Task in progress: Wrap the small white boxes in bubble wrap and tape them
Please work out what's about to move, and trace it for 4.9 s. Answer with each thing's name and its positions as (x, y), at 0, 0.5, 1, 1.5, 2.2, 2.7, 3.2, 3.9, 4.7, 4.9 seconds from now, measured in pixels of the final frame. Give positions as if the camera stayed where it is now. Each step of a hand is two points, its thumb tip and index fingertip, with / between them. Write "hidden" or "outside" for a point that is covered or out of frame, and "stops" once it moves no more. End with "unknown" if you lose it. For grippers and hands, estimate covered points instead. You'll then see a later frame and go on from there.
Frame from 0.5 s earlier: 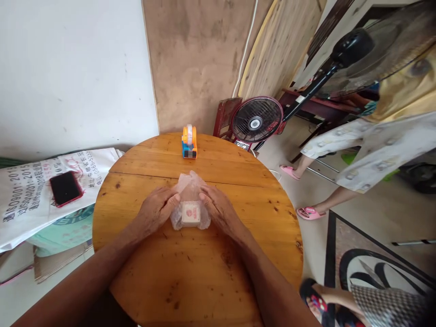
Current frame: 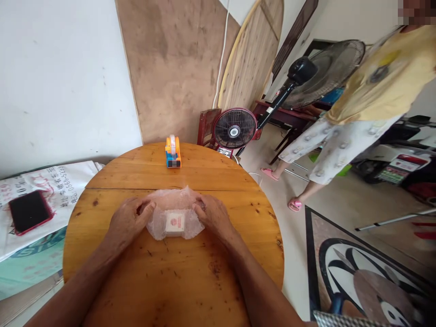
sheet of bubble wrap: (174, 213) (176, 212) (176, 211) (175, 212) (173, 210) (166, 225) (168, 226) (171, 236) stops
left hand: (153, 203)/(152, 207) (158, 210)/(164, 204) (160, 209)/(164, 211) (160, 210)/(159, 219) (150, 216)/(153, 219) unknown
right hand: (196, 206)/(194, 201) (196, 206)/(191, 202) (197, 205)/(194, 195) (197, 206)/(194, 195) (196, 206)/(192, 201) (192, 206)/(204, 222) (198, 231)/(191, 223) (195, 233)/(188, 218) (193, 227)/(188, 213) (192, 223)/(188, 211)

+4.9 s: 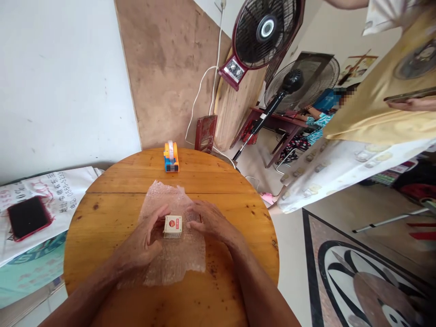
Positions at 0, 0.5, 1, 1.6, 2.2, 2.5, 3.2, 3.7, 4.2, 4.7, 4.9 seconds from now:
left hand: (160, 244)/(169, 208) (161, 243)/(169, 207) (161, 242)/(169, 207) (161, 243)/(168, 207) (162, 242)/(169, 207) (161, 242)/(169, 207) (162, 242)/(169, 207) (161, 240)/(165, 203) (164, 232)/(169, 205) (166, 205)/(174, 193) (165, 207)/(171, 194)
right hand: (190, 225)/(186, 213) (189, 223)/(187, 213) (189, 222)/(187, 214) (189, 222)/(186, 214) (189, 224)/(186, 214) (189, 223)/(186, 214) (189, 223)/(186, 215) (189, 217)/(185, 212) (190, 208)/(188, 203) (186, 207)/(185, 195) (188, 205)/(190, 194)

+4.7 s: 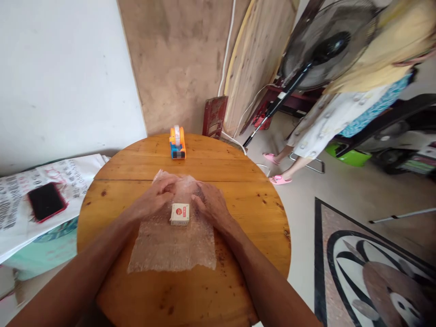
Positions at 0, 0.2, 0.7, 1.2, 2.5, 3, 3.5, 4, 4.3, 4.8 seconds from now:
right hand: (193, 196)/(193, 183) (196, 193)/(198, 182) (197, 193)/(198, 183) (198, 193)/(199, 182) (198, 198)/(198, 198) (194, 201)/(194, 199) stops

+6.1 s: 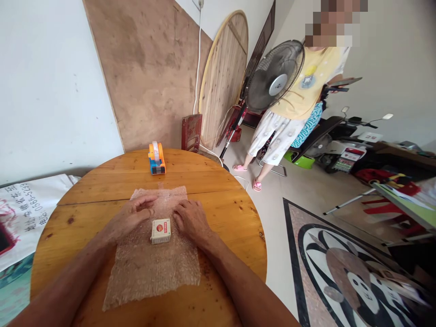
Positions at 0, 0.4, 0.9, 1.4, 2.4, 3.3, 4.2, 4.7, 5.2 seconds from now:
left hand: (155, 210)/(159, 199) (154, 210)/(158, 199) (155, 210)/(158, 199) (155, 210)/(159, 197) (155, 211)/(156, 199) (161, 215)/(159, 205) (161, 216)/(166, 208) stops
right hand: (175, 215)/(175, 214) (175, 215)/(175, 215) (175, 215)/(175, 214) (175, 214)/(176, 208) (174, 214)/(177, 209) (172, 214)/(176, 210) (262, 157)/(265, 138) (253, 154)/(259, 140) (252, 161)/(256, 144)

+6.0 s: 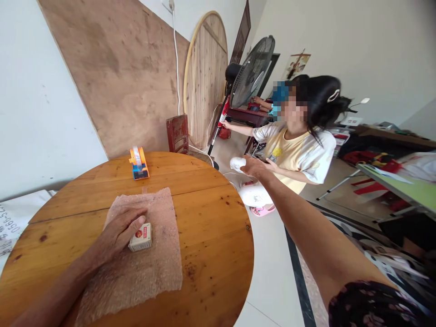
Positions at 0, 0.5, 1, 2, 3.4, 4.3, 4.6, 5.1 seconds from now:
dark blue remote control: (326, 71) (326, 71) (326, 71) (226, 239) (247, 255) (257, 205) (263, 210) (255, 207)

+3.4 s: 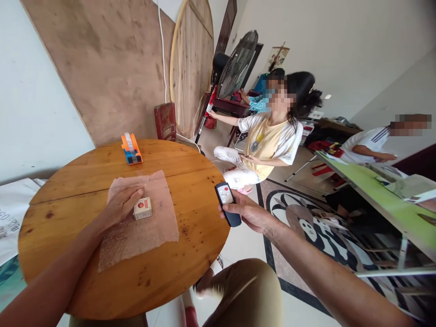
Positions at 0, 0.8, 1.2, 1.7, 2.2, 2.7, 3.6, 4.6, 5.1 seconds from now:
dark blue remote control: (228, 204) (240, 176) (243, 179) (236, 179) (237, 175) (233, 174) (234, 170) (201, 170) (221, 171)
right hand: (222, 206)/(222, 198) (236, 174)/(234, 173) (238, 179)/(238, 177) (231, 179)/(232, 176) (233, 176)/(234, 171) (230, 175)/(231, 171) (229, 169)/(231, 168) (201, 179)/(200, 171) (223, 180)/(223, 177)

